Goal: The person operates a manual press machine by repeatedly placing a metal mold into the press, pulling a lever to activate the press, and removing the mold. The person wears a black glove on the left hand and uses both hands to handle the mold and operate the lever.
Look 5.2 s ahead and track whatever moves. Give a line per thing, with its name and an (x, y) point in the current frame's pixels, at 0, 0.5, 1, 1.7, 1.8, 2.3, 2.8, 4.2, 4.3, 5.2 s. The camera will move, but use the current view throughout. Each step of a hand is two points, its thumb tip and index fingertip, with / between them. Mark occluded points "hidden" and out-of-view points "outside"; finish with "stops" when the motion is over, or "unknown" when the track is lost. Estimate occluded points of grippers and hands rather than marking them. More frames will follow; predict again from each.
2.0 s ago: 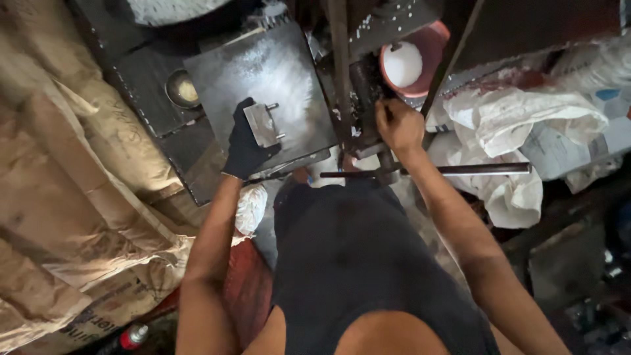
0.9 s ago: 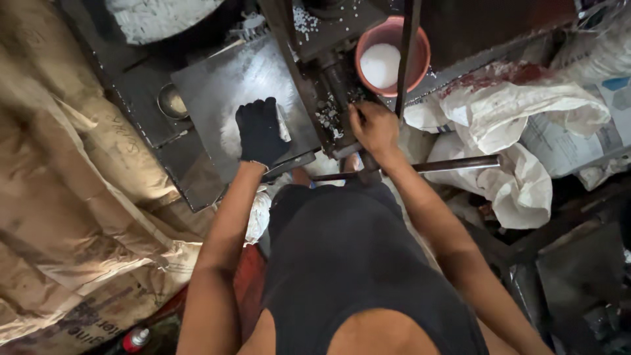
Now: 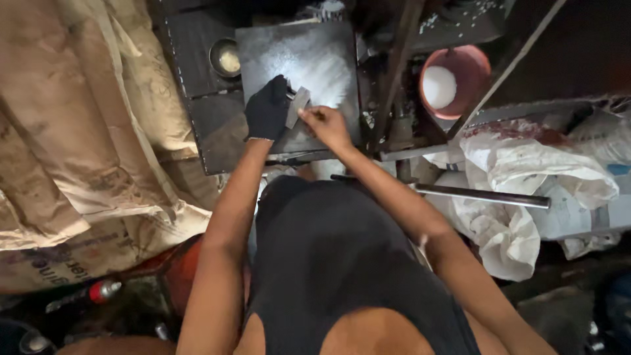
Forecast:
metal mold block with pins: (295, 105) (299, 106) (290, 102) (284, 116) (284, 117) (306, 110) (306, 110) (347, 58) (358, 50) (357, 53)
flat metal mold cover plate: hidden hidden hidden hidden hidden hidden (361, 88) (351, 64) (362, 55) hidden
white molded plastic piece: hidden (311, 118) (328, 104) hidden hidden hidden hidden hidden hidden hidden
left hand: (282, 81)/(285, 85) (283, 83)/(286, 83) (281, 134)/(264, 106) (292, 126)/(279, 119) (292, 129)/(275, 124) (361, 82)/(355, 63) (365, 91)/(357, 80) (347, 83)/(334, 52) (360, 70)/(346, 39) (382, 50)/(377, 33)
right hand: (303, 110)/(305, 116) (321, 125)/(318, 128) (335, 99)/(329, 103) (298, 102)/(284, 91) (305, 115)/(291, 98) (429, 109)/(426, 120) (413, 126)/(413, 128) (417, 112)/(420, 111) (416, 113)/(418, 112) (410, 101)/(414, 108)

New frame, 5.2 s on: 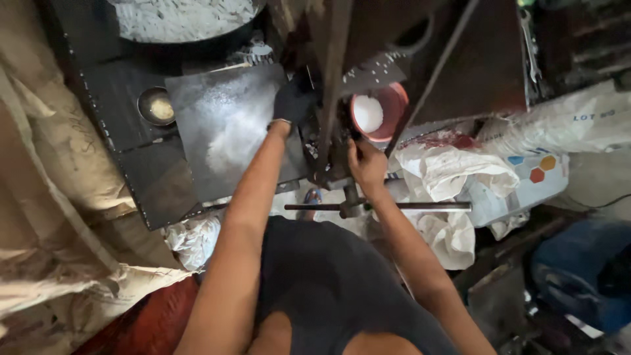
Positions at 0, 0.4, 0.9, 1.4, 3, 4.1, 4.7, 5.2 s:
steel T-bar screw handle: (353, 208) (346, 212) (340, 210) (345, 209) (358, 207) stops
left hand: (316, 92)/(309, 74) (248, 166)/(250, 160) (285, 231)/(285, 213) (270, 240)/(263, 235) (334, 143)/(339, 149) (335, 143)/(339, 143) (337, 141)/(340, 144) (329, 177)/(317, 168)
right hand: (349, 140)/(353, 145) (390, 222)/(395, 213) (359, 203)/(350, 197) (462, 165)/(442, 165) outside outside outside unknown

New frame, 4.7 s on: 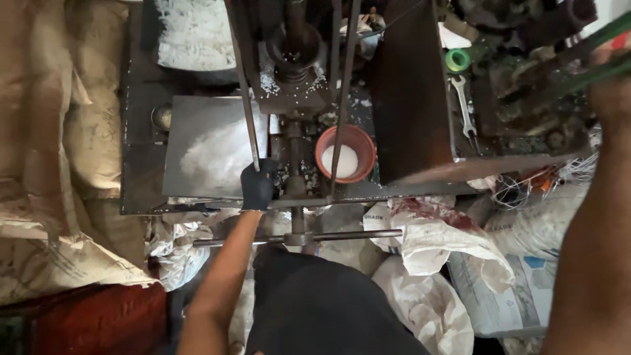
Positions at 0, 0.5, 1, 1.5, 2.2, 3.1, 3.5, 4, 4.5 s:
metal mold block with pins: (275, 124) (275, 124) (275, 124) (275, 124) (275, 124) (275, 124) (256, 128) (230, 133) (197, 149)
flat metal mold cover plate: hidden hidden hidden hidden hidden hidden hidden (229, 135) (195, 158)
steel T-bar screw handle: (298, 239) (298, 239) (306, 242) (303, 245) (317, 251) (307, 245) stops
left hand: (271, 159)/(278, 165) (264, 193)/(260, 186) (236, 252)/(229, 249) (227, 256)/(219, 251) (248, 244)/(251, 242) (260, 156)/(256, 146) (284, 129)/(280, 114) (226, 143)/(213, 121) (176, 180)/(175, 172)

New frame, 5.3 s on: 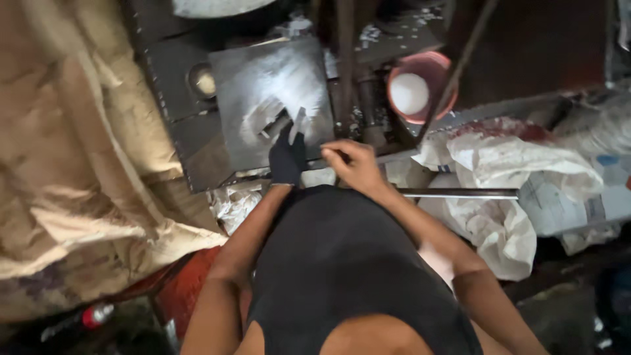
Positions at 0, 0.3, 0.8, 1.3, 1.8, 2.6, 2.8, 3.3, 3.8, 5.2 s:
metal mold block with pins: (266, 118) (266, 118) (266, 118) (264, 127) (281, 118) (300, 128) (273, 124) (270, 119) (264, 119) (262, 123)
flat metal mold cover plate: (297, 126) (320, 86) hidden hidden hidden hidden hidden hidden hidden hidden
left hand: (301, 135)/(293, 121) (326, 90)/(320, 78) (313, 83)/(308, 78) (279, 146)/(257, 110) (287, 122)/(288, 94) (298, 147)/(296, 103) (271, 139)/(260, 95) (250, 97)/(254, 99) (242, 106)/(244, 98) (302, 146)/(298, 146)
right hand: (327, 152)/(326, 142) (383, 124)/(385, 120) (382, 126)/(386, 121) (377, 126)/(382, 122) (381, 124)/(385, 122) (385, 129)/(388, 125) (359, 144)/(360, 138) (279, 125)/(280, 130) (296, 139)/(293, 140) (347, 139)/(349, 139)

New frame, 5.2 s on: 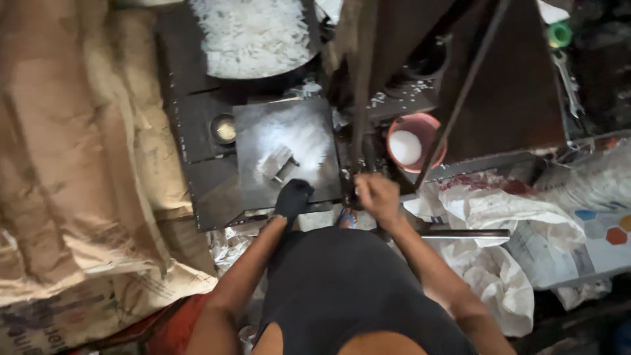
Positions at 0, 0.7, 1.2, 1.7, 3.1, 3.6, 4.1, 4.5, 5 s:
metal mold block with pins: (279, 164) (279, 164) (279, 164) (288, 159) hidden (325, 117) stops
flat metal mold cover plate: hidden (334, 145) (300, 171) (288, 165) hidden hidden hidden hidden hidden
left hand: (311, 188)/(306, 187) (338, 147)/(331, 139) (262, 192)/(252, 180) (291, 176)/(271, 155) (351, 122)/(344, 108) (291, 181)/(294, 178) (321, 241)/(324, 236) (313, 256)/(312, 247) (338, 227)/(338, 213)
right hand: (355, 180)/(357, 180) (380, 169)/(383, 171) (288, 183)/(306, 161) (308, 188)/(308, 177) (385, 167)/(388, 165) (407, 233)/(410, 228) (412, 224)/(394, 219) (503, 198)/(479, 201) (506, 193)/(481, 205)

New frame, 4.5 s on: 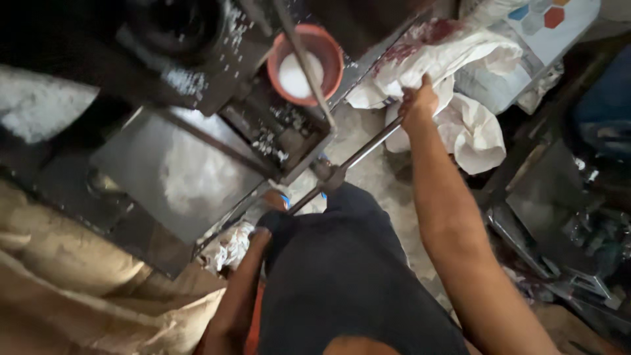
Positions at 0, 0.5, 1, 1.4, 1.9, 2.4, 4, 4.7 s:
left hand: (289, 233)/(285, 224) (286, 209)/(279, 195) (264, 141)/(266, 137) (260, 140)/(267, 138) (260, 140)/(267, 143) (260, 141)/(269, 147) (290, 233)/(281, 238) (286, 228)/(281, 229)
right hand: (431, 75)/(411, 89) (429, 70)/(414, 94) outside outside outside outside outside (445, 75)/(435, 93)

